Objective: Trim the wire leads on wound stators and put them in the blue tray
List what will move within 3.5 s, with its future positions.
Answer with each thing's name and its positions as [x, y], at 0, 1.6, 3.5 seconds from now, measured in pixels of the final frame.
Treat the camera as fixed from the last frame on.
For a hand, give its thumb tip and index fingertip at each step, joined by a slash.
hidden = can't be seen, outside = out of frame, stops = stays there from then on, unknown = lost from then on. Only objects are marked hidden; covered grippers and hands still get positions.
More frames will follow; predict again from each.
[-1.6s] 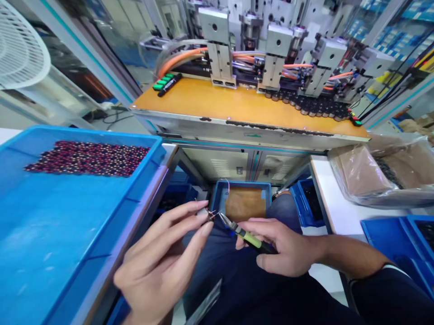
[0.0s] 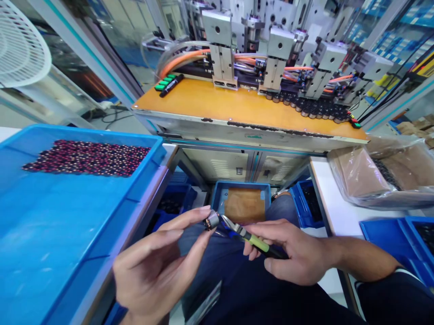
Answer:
wound stator with wire leads: [212, 221] [203, 222] [132, 178]
green and black cutting pliers: [254, 240] [252, 227] hidden
left hand: [206, 235]/[184, 235] [200, 238]/[190, 222] [128, 183]/[131, 173]
right hand: [269, 267]/[236, 249] [257, 254]/[245, 241] unknown

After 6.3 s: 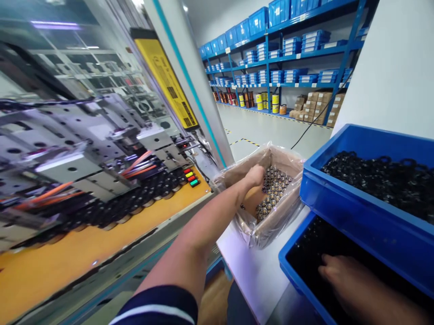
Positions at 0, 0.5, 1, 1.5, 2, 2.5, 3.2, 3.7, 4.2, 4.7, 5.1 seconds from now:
left hand: [272, 175]/[270, 170] outside/[237, 303] outside outside outside outside outside unknown
right hand: [333, 282]/[320, 286] [302, 269]/[297, 268] unknown

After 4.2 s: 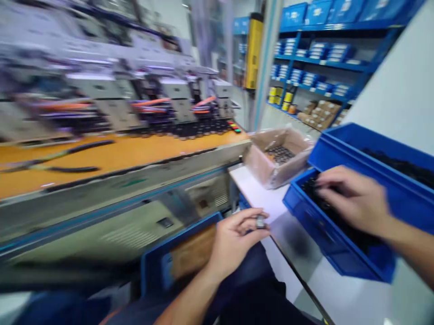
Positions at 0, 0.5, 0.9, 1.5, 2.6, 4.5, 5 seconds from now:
silver stator core: [260, 222] [275, 227] [277, 230] [283, 241] [284, 227] hidden hidden
black plastic end cap: hidden [287, 225] [287, 229] [285, 236] [284, 222] hidden hidden
left hand: [272, 235]/[266, 214] [284, 238]/[279, 217] [282, 242]/[276, 219] [289, 246]/[280, 223] [277, 232]/[280, 217] unknown
right hand: [314, 201]/[311, 198] [291, 229]/[289, 226] [290, 236]/[288, 226] [293, 242]/[289, 228] [291, 233]/[286, 222] [321, 206]/[314, 209] [319, 210]/[310, 214]

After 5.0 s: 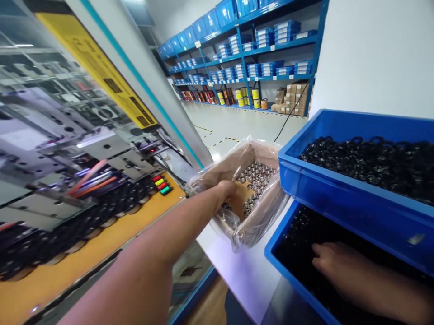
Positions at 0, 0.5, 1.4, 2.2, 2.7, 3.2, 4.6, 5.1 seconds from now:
right hand: [328, 268]/[316, 274] [326, 258]/[321, 271] unknown

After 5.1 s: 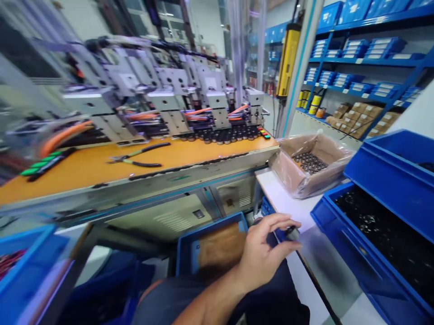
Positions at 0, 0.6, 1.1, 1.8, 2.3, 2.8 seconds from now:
silver stator core: [293, 235] [280, 236] [296, 243] [303, 253] [308, 256] [310, 255]
black plastic end cap: hidden [301, 235] [313, 245] [312, 257] [314, 259] [310, 249]
left hand: [301, 244]/[291, 220] [298, 247]/[291, 225] [305, 256]/[300, 231] [312, 272]/[304, 239] [315, 271]/[306, 243] [304, 256]/[306, 246]

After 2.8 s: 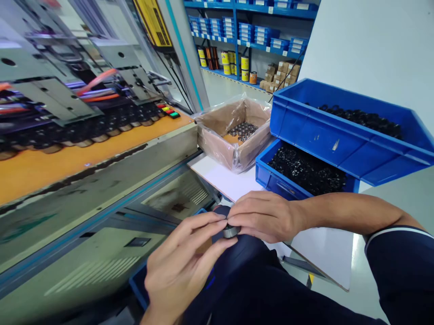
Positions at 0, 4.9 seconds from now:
left hand: [230, 233]/[226, 225] [242, 121]/[239, 121]

